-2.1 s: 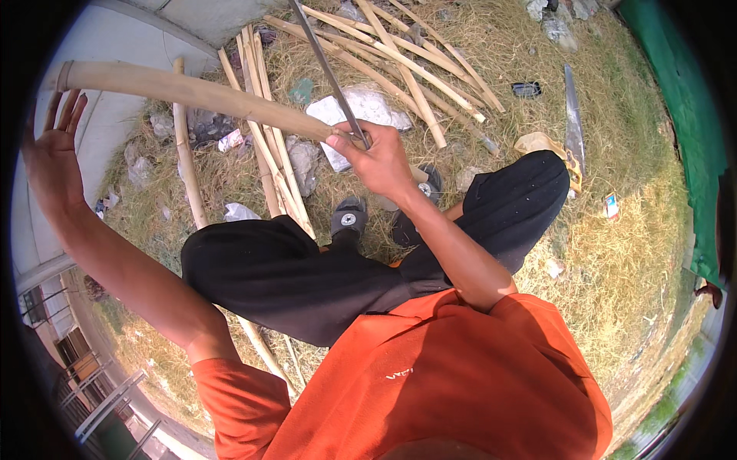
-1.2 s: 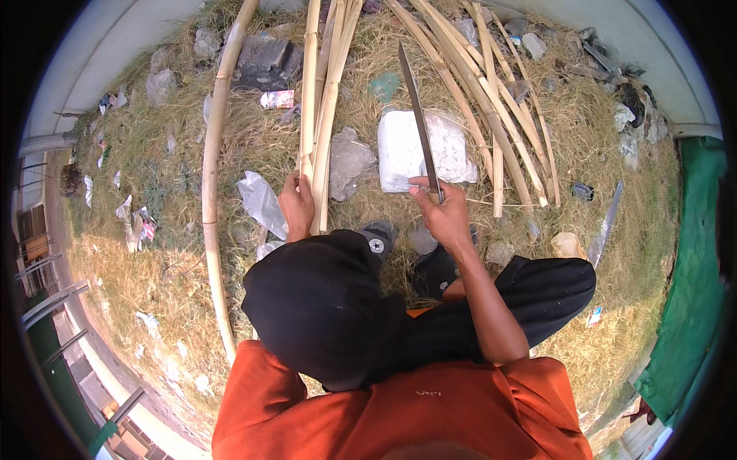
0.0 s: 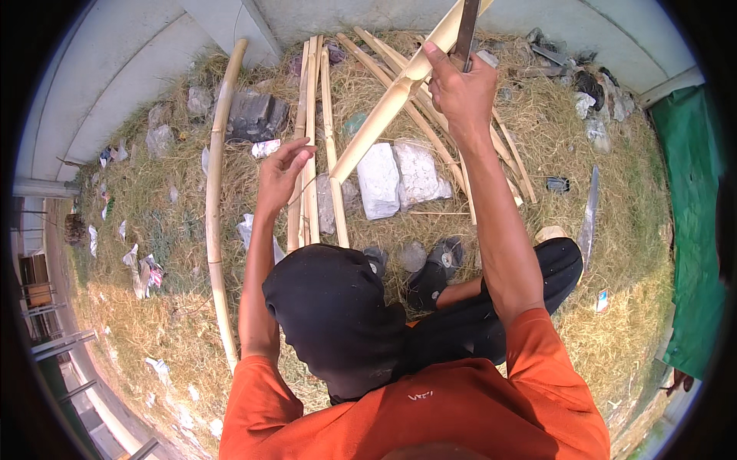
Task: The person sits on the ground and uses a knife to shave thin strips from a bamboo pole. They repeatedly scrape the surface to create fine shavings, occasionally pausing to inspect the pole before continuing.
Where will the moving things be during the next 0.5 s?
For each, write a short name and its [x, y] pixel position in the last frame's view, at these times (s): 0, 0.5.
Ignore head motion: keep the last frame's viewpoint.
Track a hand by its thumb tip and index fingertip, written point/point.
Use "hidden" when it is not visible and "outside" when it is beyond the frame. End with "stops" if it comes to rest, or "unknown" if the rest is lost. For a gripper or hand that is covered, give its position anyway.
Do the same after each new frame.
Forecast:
split bamboo strip: [409, 80] [434, 69]
long machete knife: [468, 29] [404, 90]
left hand: [307, 152]/[308, 141] outside
right hand: [428, 48]/[429, 59] [405, 175]/[409, 169]

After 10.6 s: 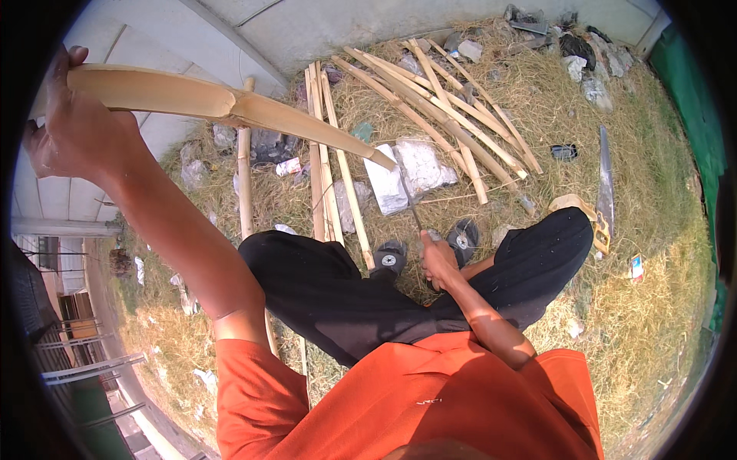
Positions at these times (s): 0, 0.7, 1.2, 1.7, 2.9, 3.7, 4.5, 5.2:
split bamboo strip: hidden [304, 86] [439, 52] [310, 115] [257, 130] [237, 151] [216, 166] [227, 169]
long machete knife: [409, 195] [457, 91] [478, 3] [367, 49] [364, 147] [370, 129] [358, 118] [359, 188]
right hand: [422, 227]/[423, 255] [416, 91]/[393, 96] [426, 45]/[434, 47] [370, 114]/[377, 119] [399, 237]/[393, 260] [381, 230]/[388, 249] [387, 202]/[388, 238] [383, 230]/[399, 257]

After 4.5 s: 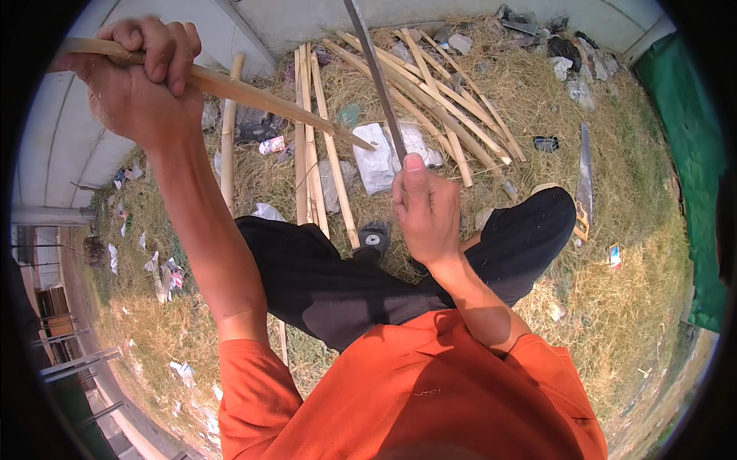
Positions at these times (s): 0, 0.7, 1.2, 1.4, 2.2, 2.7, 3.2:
split bamboo strip: [244, 94] [256, 98] [254, 120] [255, 116] [231, 108] [221, 113] [251, 112]
long machete knife: [378, 80] [360, 158] [351, 105] [349, 170] [359, 164] [354, 160] [376, 156]
right hand: [404, 159]/[394, 202] [384, 199]/[396, 229] [382, 198]/[375, 232] [379, 213]/[390, 245] [384, 207]/[394, 229] [381, 197]/[392, 230] [386, 221]/[391, 224]

